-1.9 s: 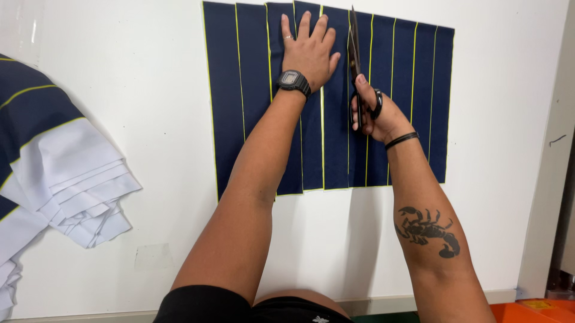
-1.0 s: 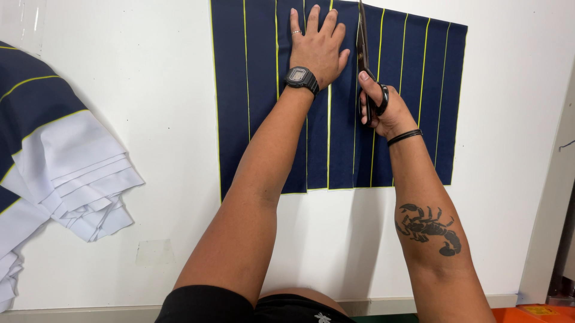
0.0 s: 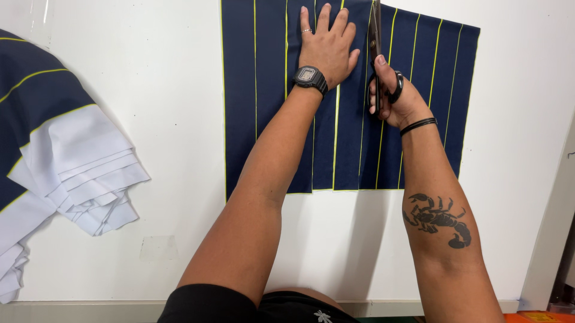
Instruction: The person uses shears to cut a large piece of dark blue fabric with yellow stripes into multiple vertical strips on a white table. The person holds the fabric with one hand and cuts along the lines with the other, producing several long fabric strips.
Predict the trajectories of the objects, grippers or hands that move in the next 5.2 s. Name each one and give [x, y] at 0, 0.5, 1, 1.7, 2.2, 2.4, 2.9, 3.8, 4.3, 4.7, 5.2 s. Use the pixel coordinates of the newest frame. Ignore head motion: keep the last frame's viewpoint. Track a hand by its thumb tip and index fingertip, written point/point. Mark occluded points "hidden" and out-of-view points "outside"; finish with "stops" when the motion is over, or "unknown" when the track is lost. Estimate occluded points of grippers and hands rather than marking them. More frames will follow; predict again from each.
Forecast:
black-handled tailor shears: [376, 54] [377, 51] [400, 162] [396, 303] [379, 262] [394, 265] [367, 258] [368, 238] [367, 239] [365, 242] [364, 243]
left hand: [354, 51]/[350, 26] [355, 50]/[349, 26] [356, 59]/[349, 36] [340, 209]/[338, 179] [329, 197]/[326, 168] [326, 200]/[324, 170] [341, 206]/[343, 194] [349, 205]/[347, 198] [345, 205]/[343, 201] stops
right hand: [380, 53]/[376, 88] [378, 50]/[375, 86] [379, 191]/[382, 192] outside/[385, 306] [368, 302]/[365, 302] [386, 305]/[373, 295] [371, 291]/[366, 302] [378, 281]/[362, 280] [372, 275]/[363, 283] [369, 278]/[363, 288] [359, 279]/[363, 291]

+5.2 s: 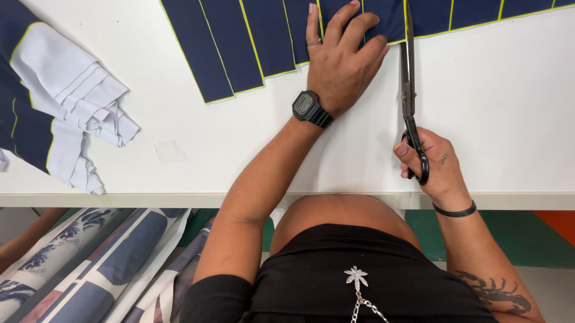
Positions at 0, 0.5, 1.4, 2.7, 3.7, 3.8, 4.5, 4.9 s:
black-handled tailor shears: [409, 99] [411, 93] [409, 81] [412, 66] [414, 66] [414, 66] [419, 52] [419, 35]
left hand: [384, 46]/[378, 46] [384, 54]/[378, 51] [383, 59]/[380, 56] [392, 25]/[384, 3] [396, 23]/[386, 4] [397, 22]/[386, 4] [398, 24]/[390, 5] [401, 25]/[392, 7]
right hand: [393, 142]/[402, 156] [410, 135]/[407, 149] [399, 126]/[403, 142] [411, 110]/[407, 129] [405, 108]/[411, 129] [404, 108]/[411, 130] [418, 94]/[413, 117] [414, 72]/[414, 98]

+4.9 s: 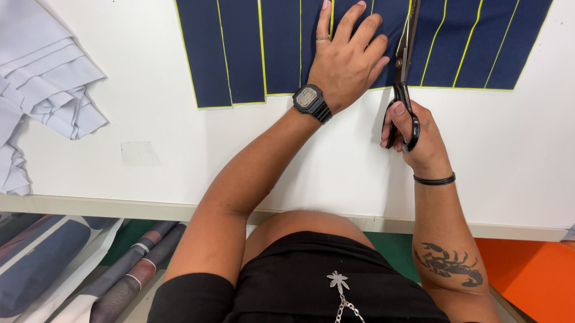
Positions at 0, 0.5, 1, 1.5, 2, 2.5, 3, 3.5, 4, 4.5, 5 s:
black-handled tailor shears: [402, 70] [401, 70] [398, 71] [411, 47] [410, 40] [409, 43] [413, 22] outside [418, 6] outside outside
left hand: [385, 59]/[380, 42] [386, 58]/[381, 42] [385, 58]/[380, 43] [386, 59]/[381, 45] [387, 57]/[381, 44] [384, 59]/[378, 46] outside outside outside outside outside
right hand: [397, 100]/[388, 122] [393, 101]/[389, 125] [384, 105]/[384, 127] [415, 75]/[400, 103] [410, 65]/[399, 96] [397, 73]/[398, 99] [410, 49]/[398, 84] [416, 30]/[403, 68] [403, 39]/[403, 71] outside/[414, 40] outside/[415, 34]

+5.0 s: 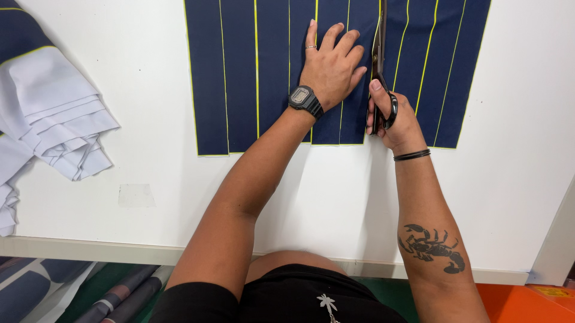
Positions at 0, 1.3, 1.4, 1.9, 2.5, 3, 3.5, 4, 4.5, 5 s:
black-handled tailor shears: [378, 63] [384, 38] [383, 39] [390, 21] [392, 11] outside outside outside outside outside
right hand: [375, 78]/[373, 108] [384, 48]/[379, 81] [380, 50]/[378, 81] [398, 28]/[384, 68] [392, 21]/[387, 58] outside/[390, 46] outside/[397, 34] outside/[394, 35] outside/[397, 23] outside/[391, 35]

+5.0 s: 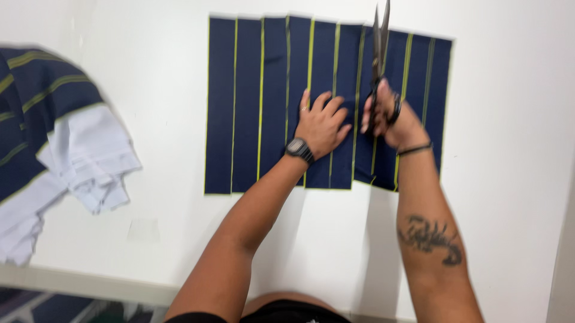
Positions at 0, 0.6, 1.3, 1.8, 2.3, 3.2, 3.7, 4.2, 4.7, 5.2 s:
black-handled tailor shears: [378, 70] outside [313, 193] [299, 192] [283, 190] [404, 221] [377, 223] [370, 204] [370, 198] [369, 203]
left hand: [348, 127]/[344, 113] [374, 146]/[368, 120] [330, 211]/[330, 193] unknown
right hand: [385, 78]/[367, 104] [513, 300]/[450, 216] [283, 239]/[287, 229] unknown

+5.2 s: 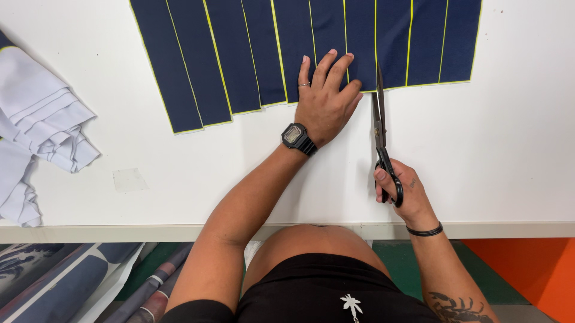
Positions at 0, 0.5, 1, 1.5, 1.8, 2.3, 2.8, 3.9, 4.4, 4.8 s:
black-handled tailor shears: [380, 136] [380, 137] [383, 132] [383, 117] [383, 117] [383, 122] [385, 122] [386, 107] [388, 81] [387, 81]
right hand: [376, 167]/[376, 181] [373, 167]/[375, 182] [381, 162]/[378, 177] [378, 145]/[378, 162] [377, 146]/[377, 164] [374, 150]/[377, 167] [382, 147]/[379, 164] [373, 132]/[377, 150] [386, 105]/[382, 130] [379, 106]/[383, 131]

